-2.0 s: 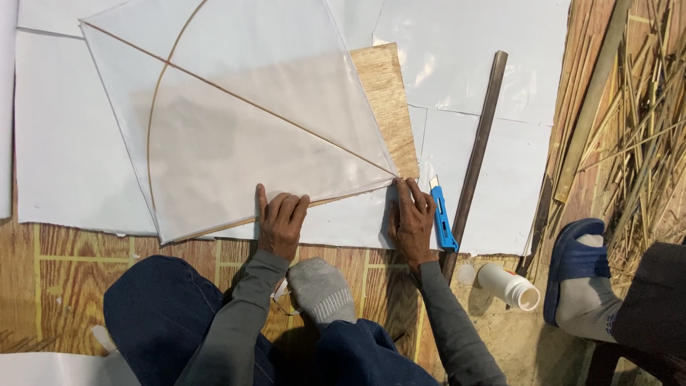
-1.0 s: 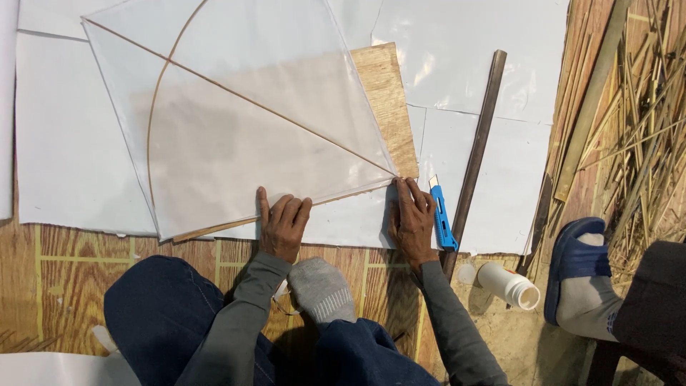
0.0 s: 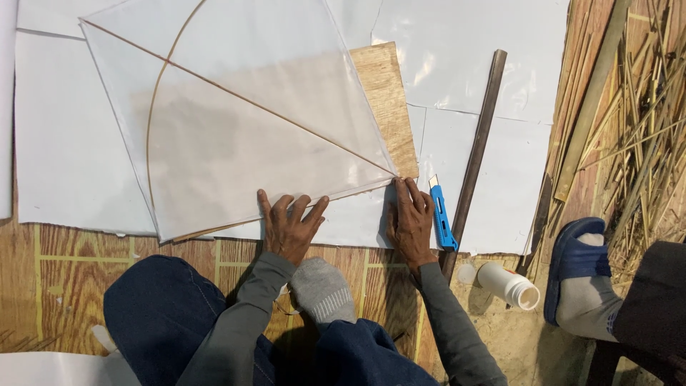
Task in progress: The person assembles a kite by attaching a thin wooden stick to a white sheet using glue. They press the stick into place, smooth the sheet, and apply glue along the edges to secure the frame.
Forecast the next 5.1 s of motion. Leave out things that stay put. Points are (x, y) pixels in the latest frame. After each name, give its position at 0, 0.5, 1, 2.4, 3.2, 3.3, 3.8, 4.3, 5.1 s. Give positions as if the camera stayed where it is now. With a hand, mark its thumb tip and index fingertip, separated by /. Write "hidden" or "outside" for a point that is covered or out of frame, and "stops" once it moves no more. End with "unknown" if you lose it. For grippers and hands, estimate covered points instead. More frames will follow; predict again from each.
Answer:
right hand: (393, 203)/(398, 180) (402, 220)/(411, 196) (498, 297)/(512, 302) (402, 204)/(394, 179) (342, 216)/(343, 188) (364, 207)/(369, 180) (494, 262)/(515, 254) (495, 290)/(558, 279) (429, 231)/(434, 213)

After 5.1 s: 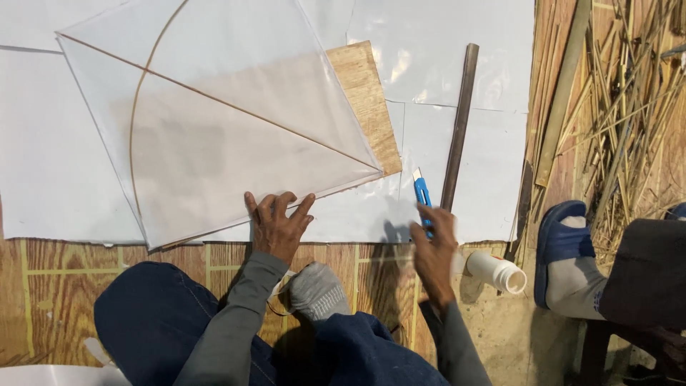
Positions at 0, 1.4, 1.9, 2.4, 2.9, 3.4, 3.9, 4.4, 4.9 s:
right hand: (414, 223)/(418, 204) (326, 220)/(318, 195) (326, 220)/(322, 193) (385, 200)/(380, 173) (390, 198)/(386, 174) (329, 219)/(322, 193) (377, 195)/(381, 172) (314, 226)/(313, 198) (407, 206)/(412, 187)

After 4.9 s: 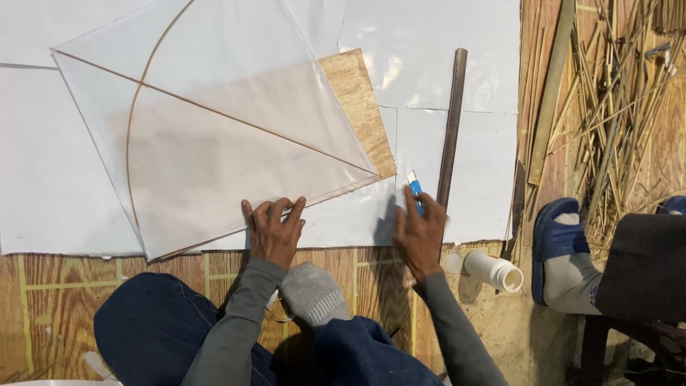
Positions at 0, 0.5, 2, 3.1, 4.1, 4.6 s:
left hand: (302, 218)/(302, 203) (283, 225)/(285, 202) (237, 249)/(255, 224) (248, 230)/(242, 215) stops
right hand: (400, 207)/(405, 188) (491, 280)/(500, 266) (490, 271)/(504, 277) (292, 239)/(303, 206) (255, 249)/(257, 220) (308, 222)/(314, 198)

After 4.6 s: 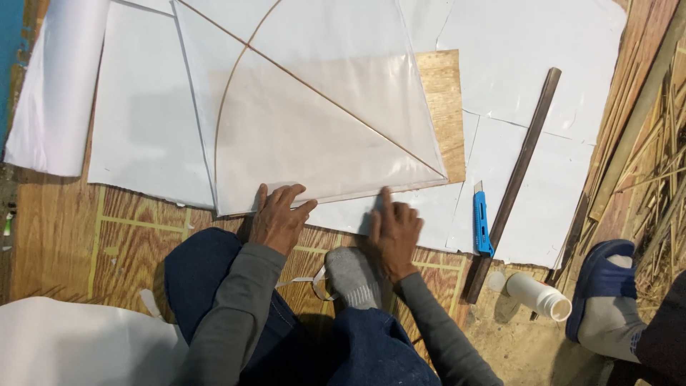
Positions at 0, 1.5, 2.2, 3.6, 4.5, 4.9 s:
right hand: (375, 212)/(383, 190) (373, 215)/(374, 192) (412, 235)/(417, 218) (423, 244)/(437, 223) (323, 231)/(320, 203) (403, 208)/(409, 187)

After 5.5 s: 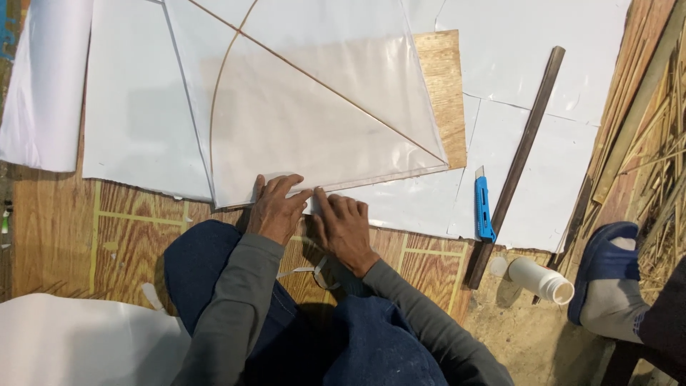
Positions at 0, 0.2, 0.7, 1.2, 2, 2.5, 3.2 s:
left hand: (313, 196)/(312, 188) (308, 201)/(307, 194) (223, 168)/(212, 145) (212, 167)/(183, 143) (262, 198)/(215, 137) (258, 199)/(221, 143) (254, 194)/(221, 141)
right hand: (313, 217)/(316, 188) (357, 209)/(360, 181) (443, 205)/(455, 186) (542, 285)/(564, 295) (538, 276)/(556, 281) (434, 242)/(451, 219) (290, 234)/(295, 192)

